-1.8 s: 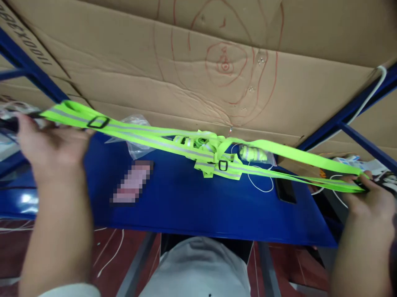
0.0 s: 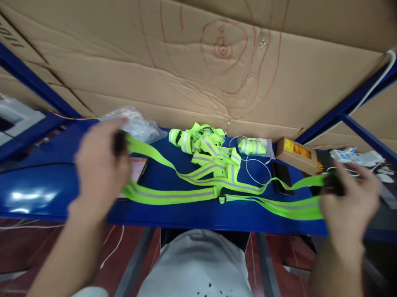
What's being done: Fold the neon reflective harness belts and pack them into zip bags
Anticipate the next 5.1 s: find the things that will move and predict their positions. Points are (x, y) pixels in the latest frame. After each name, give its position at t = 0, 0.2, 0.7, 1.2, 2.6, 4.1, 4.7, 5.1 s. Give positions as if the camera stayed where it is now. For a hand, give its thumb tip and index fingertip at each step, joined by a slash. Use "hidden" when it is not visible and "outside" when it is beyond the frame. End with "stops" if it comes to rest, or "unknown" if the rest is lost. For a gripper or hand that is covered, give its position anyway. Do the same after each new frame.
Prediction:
neon reflective harness belt: (217, 191) (215, 188) (223, 185) (226, 184) (244, 154) (221, 164) (230, 159) (230, 158)
left hand: (132, 149)/(131, 122) (196, 184)/(202, 154) (218, 186)/(217, 156) (222, 186)/(221, 160) (265, 148)/(260, 113) (240, 152)/(242, 140) (250, 158)/(250, 154) (249, 167)/(255, 161)
right hand: (308, 185)/(312, 161) (257, 189)/(259, 160) (241, 187)/(249, 158) (247, 178)/(247, 156) (289, 96)/(257, 121) (229, 143)/(227, 120) (239, 121)/(245, 130) (244, 116)/(244, 124)

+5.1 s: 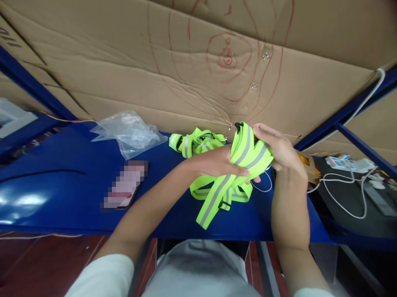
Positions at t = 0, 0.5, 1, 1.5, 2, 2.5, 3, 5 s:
neon reflective harness belt: (236, 167) (227, 174) (245, 165) (233, 172) (249, 163) (236, 173) (231, 171) (239, 144)
left hand: (256, 178)/(261, 170) (246, 171)/(249, 163) (257, 182)/(259, 186) (253, 172)/(258, 169) (255, 189)/(269, 188) (248, 180)/(245, 179) (253, 177)/(256, 174) (233, 141)/(241, 137)
right hand: (250, 127)/(249, 133) (225, 153)/(231, 154) (256, 128)/(252, 138) (234, 157)/(231, 146) (253, 134)/(246, 145) (233, 174)/(225, 144) (228, 159)/(225, 130) (267, 124)/(269, 113)

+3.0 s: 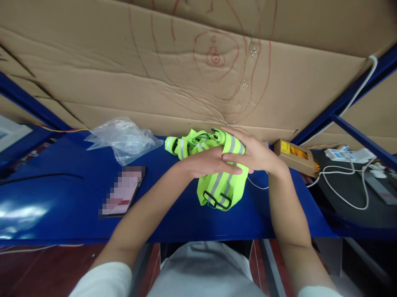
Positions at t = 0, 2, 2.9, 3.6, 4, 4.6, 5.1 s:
neon reflective harness belt: (225, 172) (230, 144) (225, 154) (233, 151) (228, 150) (224, 157) (228, 158)
left hand: (246, 176)/(250, 172) (221, 141)/(233, 136) (225, 140)/(223, 104) (239, 159)/(232, 100) (236, 155)/(233, 111) (241, 146)/(239, 132) (248, 160)/(246, 154)
right hand: (221, 160)/(217, 130) (257, 121)/(259, 110) (244, 132)/(237, 117) (234, 150)/(242, 114) (237, 153)/(249, 108) (230, 139)/(228, 116) (240, 126)/(239, 135)

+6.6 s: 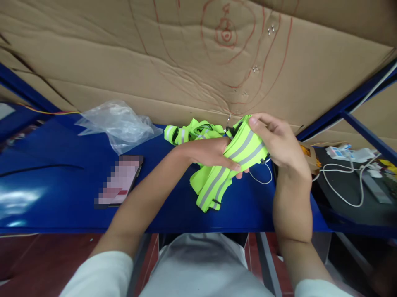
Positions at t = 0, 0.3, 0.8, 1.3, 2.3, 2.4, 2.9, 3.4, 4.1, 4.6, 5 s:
neon reflective harness belt: (236, 157) (235, 157) (252, 146) (237, 158) (234, 154) (234, 155) (246, 145) (247, 136) (253, 142) (255, 139) (249, 142)
left hand: (247, 175)/(250, 173) (254, 167)/(257, 168) (257, 174)/(265, 168) (254, 176)/(260, 173) (250, 172)/(254, 174) (251, 163)/(255, 167) (252, 171)/(256, 160) (246, 161)/(246, 154) (255, 162)/(255, 151) (252, 167)/(250, 166) (260, 171)/(257, 169)
right hand: (248, 119)/(241, 126) (244, 120)/(236, 123) (259, 118)/(250, 124) (234, 152)/(234, 145) (231, 149)/(225, 130) (228, 146)/(225, 126) (246, 132)/(245, 113) (244, 125)/(245, 117) (252, 118)/(252, 112) (256, 125)/(251, 129) (259, 116)/(252, 120)

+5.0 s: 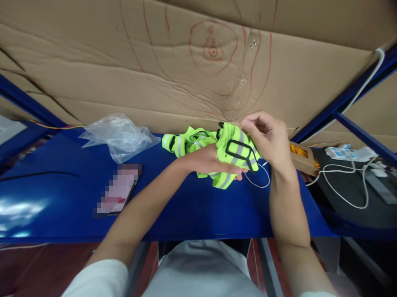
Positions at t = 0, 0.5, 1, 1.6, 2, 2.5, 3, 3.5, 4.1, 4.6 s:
neon reflective harness belt: (237, 147) (227, 149) (248, 131) (235, 149) (234, 149) (219, 128) (223, 127) (236, 122) (243, 122) (231, 147)
left hand: (247, 174)/(247, 173) (240, 165)/(242, 159) (243, 163)/(241, 155) (243, 170)/(251, 125) (234, 149)/(249, 138) (213, 109)/(225, 108) (209, 117)/(213, 109) (226, 134)/(235, 103) (178, 105)/(165, 92) (177, 153)/(184, 149)
right hand: (244, 121)/(240, 125) (221, 142)/(222, 125) (251, 124)/(253, 116) (228, 128)/(226, 117) (227, 122)/(217, 124) (217, 132)/(218, 121) (234, 114)/(224, 113) (229, 117)/(235, 108) (237, 117)/(244, 103) (224, 144)/(230, 134)

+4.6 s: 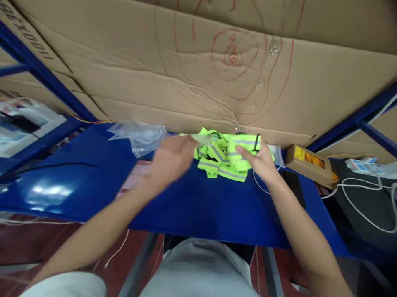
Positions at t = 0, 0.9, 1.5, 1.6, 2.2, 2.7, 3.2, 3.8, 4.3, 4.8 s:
neon reflective harness belt: (244, 150) (234, 209) (247, 192) (242, 195) (242, 199) (236, 197) (232, 202) (229, 199) (225, 197) (229, 185)
clear plastic zip bag: (197, 143) (206, 182) (202, 196) (201, 199) (205, 196) (203, 193) (201, 200) (201, 202) (200, 203) (215, 186)
left hand: (192, 152)/(198, 149) (183, 191)/(176, 194) (217, 210)/(229, 183) (222, 215)/(225, 179) (229, 212)/(232, 179) (229, 210)/(229, 175) (229, 215)/(228, 182) (228, 214)/(230, 175) (226, 209)/(228, 172) (238, 188)/(241, 157)
right hand: (237, 146)/(243, 137) (226, 214)/(218, 188) (240, 192)/(233, 176) (236, 195)/(229, 177) (236, 201)/(227, 181) (233, 185)/(227, 180) (230, 193)/(228, 192) (231, 193)/(223, 191) (231, 205)/(221, 185) (233, 185)/(220, 184)

